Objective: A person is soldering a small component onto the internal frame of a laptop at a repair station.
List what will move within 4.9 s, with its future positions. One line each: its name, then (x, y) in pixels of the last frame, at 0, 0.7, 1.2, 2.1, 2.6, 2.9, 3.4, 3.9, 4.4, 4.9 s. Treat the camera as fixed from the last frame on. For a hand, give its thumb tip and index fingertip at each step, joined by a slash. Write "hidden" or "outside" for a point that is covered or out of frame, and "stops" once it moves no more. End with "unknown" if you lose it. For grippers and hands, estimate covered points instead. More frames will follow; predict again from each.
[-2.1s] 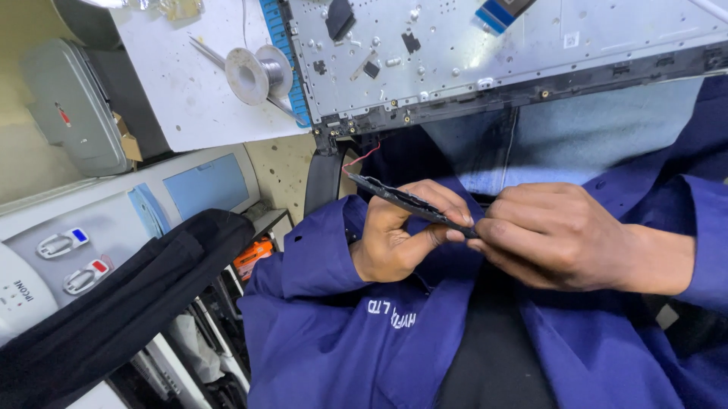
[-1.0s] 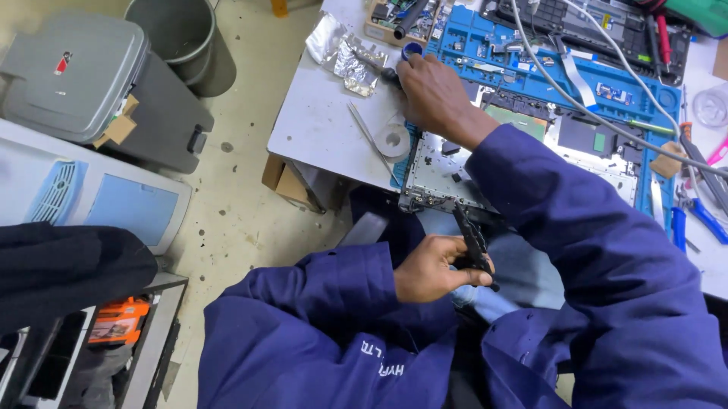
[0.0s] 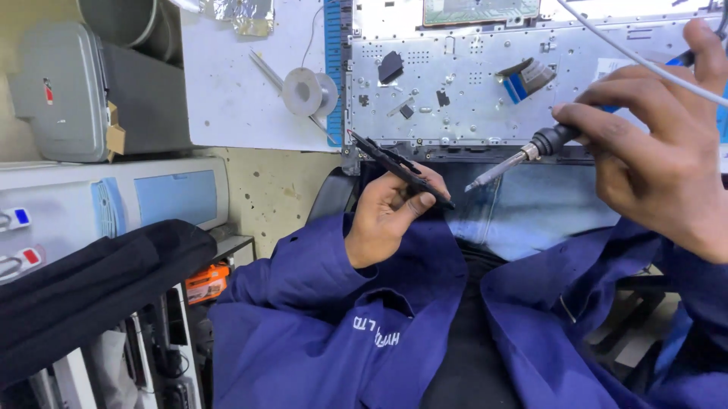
black plastic laptop part with red wire: (403, 170) (408, 158) (409, 163) (391, 145) (397, 152) (403, 152) (407, 157) (409, 164) stops
blue and black soldering iron: (564, 134) (523, 147) (527, 149) (429, 83) (541, 97) (556, 96) (532, 111) (531, 129) stops
left hand: (433, 192)/(441, 195) (430, 181)/(429, 184) (434, 183)/(429, 183) (412, 170)/(415, 156) (417, 179)/(416, 165) (421, 179)/(421, 172) (424, 188)/(424, 183) (426, 195)/(426, 191) stops
right hand: (606, 109)/(563, 111) (549, 136)/(516, 125) (544, 140)/(525, 119) (434, 84)/(419, 42) (532, 113)/(546, 38) (568, 90)/(552, 84) (551, 90)/(524, 104) (543, 107)/(528, 115) (545, 118)/(532, 122) (544, 116)/(532, 117)

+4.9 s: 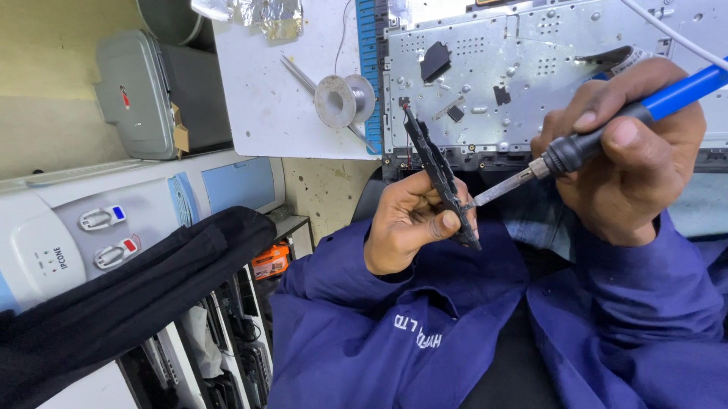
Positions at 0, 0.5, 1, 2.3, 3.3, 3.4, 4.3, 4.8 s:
black plastic laptop part with red wire: (441, 178) (443, 180) (444, 182) (429, 172) (410, 167) stops
blue and black soldering iron: (591, 144) (591, 146) (591, 148) (612, 147) (589, 183) stops
left hand: (457, 220)/(463, 205) (459, 221)/(465, 206) (458, 221)/(466, 209) (454, 205)/(458, 197) (441, 193)/(438, 182) stops
right hand: (611, 125)/(597, 120) (608, 125)/(596, 121) (610, 128)/(599, 123) (590, 171)/(608, 122) (571, 169)/(577, 161) (570, 171)/(577, 161) (568, 170)/(557, 165) (577, 180)/(574, 163)

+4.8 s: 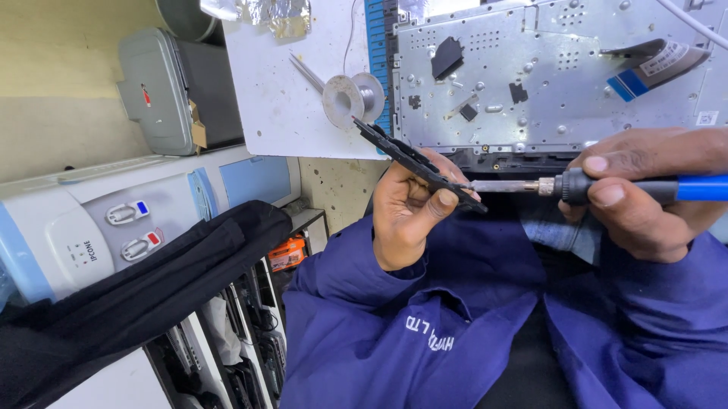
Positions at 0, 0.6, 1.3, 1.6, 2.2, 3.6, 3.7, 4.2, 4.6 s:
right hand: (603, 181)/(600, 162) (599, 181)/(592, 167) (599, 184)/(589, 164) (599, 182)/(593, 164) (596, 179)/(584, 165) (603, 179)/(599, 165) (597, 181)/(593, 167) stops

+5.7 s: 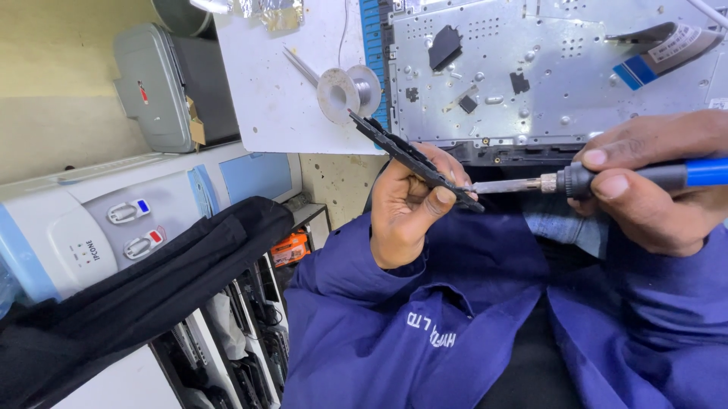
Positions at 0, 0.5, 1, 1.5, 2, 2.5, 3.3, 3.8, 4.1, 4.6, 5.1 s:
blue and black soldering iron: (621, 178) (648, 156) (629, 162) (634, 162) (630, 164) (635, 163) (636, 161) (629, 161) (630, 161) (636, 164) (636, 164)
left hand: (449, 189)/(447, 177) (449, 192)/(447, 178) (449, 200)/(450, 188) (454, 200)/(452, 190) stops
right hand: (595, 172)/(586, 159) (628, 177)/(648, 135) (618, 177)/(613, 148) (623, 178)/(621, 150) (618, 181)/(614, 155) (623, 178)/(617, 150) (623, 178)/(620, 146) (621, 178)/(617, 142) (623, 174)/(616, 143) (627, 173)/(618, 145) (620, 172)/(606, 150)

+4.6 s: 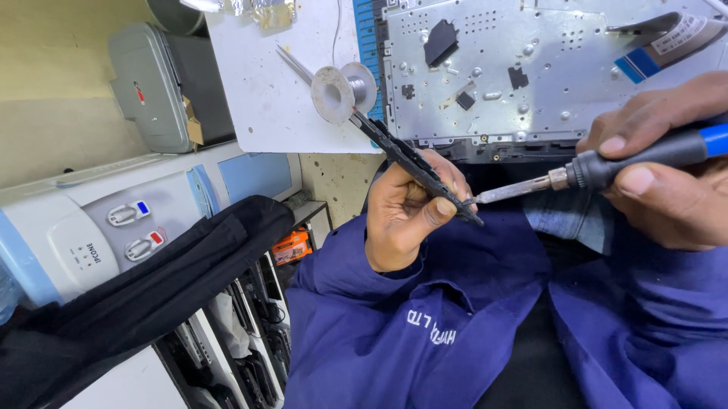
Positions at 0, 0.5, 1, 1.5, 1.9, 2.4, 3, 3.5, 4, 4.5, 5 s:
black plastic laptop part with red wire: (417, 167) (419, 166) (417, 166) (411, 165) (399, 170) (385, 184) (385, 189) (386, 185) (396, 176) (393, 186) (395, 187)
blue and black soldering iron: (635, 160) (634, 161) (648, 163) (656, 159) (624, 126) (519, 195) (526, 210) (662, 148) (682, 152) (648, 185) (634, 177)
left hand: (451, 202)/(450, 189) (452, 200)/(451, 190) (450, 200)/(448, 188) (443, 199)/(445, 185) (440, 194)/(434, 180) (437, 196)/(428, 184) (448, 205)/(451, 195) (439, 209)/(440, 203) (442, 211)/(440, 194) (440, 215)/(441, 204) (448, 210)/(443, 201)
right hand: (625, 170)/(616, 141) (618, 169)/(604, 146) (639, 176)/(626, 146) (647, 173)/(630, 145) (606, 135)/(621, 92) (454, 211)/(491, 189) (459, 214)/(509, 212) outside/(659, 148) outside/(668, 136) (647, 203)/(626, 164) (623, 175)/(608, 169)

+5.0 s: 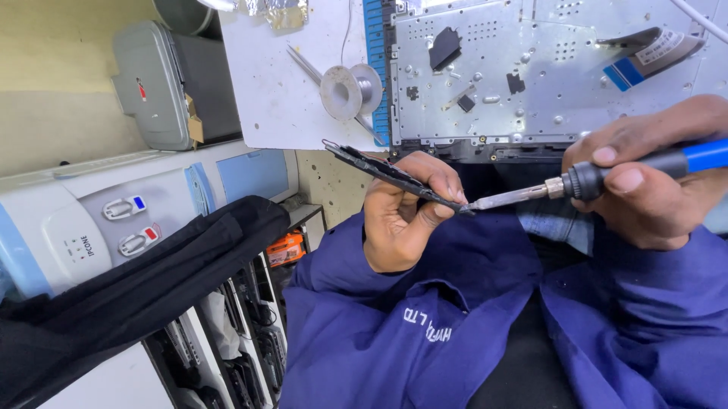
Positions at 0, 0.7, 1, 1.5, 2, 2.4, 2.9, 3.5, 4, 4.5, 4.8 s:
black plastic laptop part with red wire: (399, 178) (405, 163) (406, 163) (407, 167) (408, 168) stops
blue and black soldering iron: (623, 173) (617, 163) (615, 163) (621, 164) (617, 166) (643, 153) (622, 165) (617, 167) stops
left hand: (449, 201)/(445, 193) (451, 183)/(451, 177) (453, 184)/(449, 176) (455, 183)/(451, 179) (457, 184)/(451, 179) stops
right hand: (614, 170)/(600, 165) (604, 154)/(607, 153) (602, 157)/(609, 150) (610, 157)/(607, 154) (603, 160)/(605, 153) (601, 139)/(586, 198) (596, 164)/(581, 138) (592, 165)/(583, 141) (591, 168)/(585, 144) (597, 166)/(591, 143) (588, 165)/(578, 145)

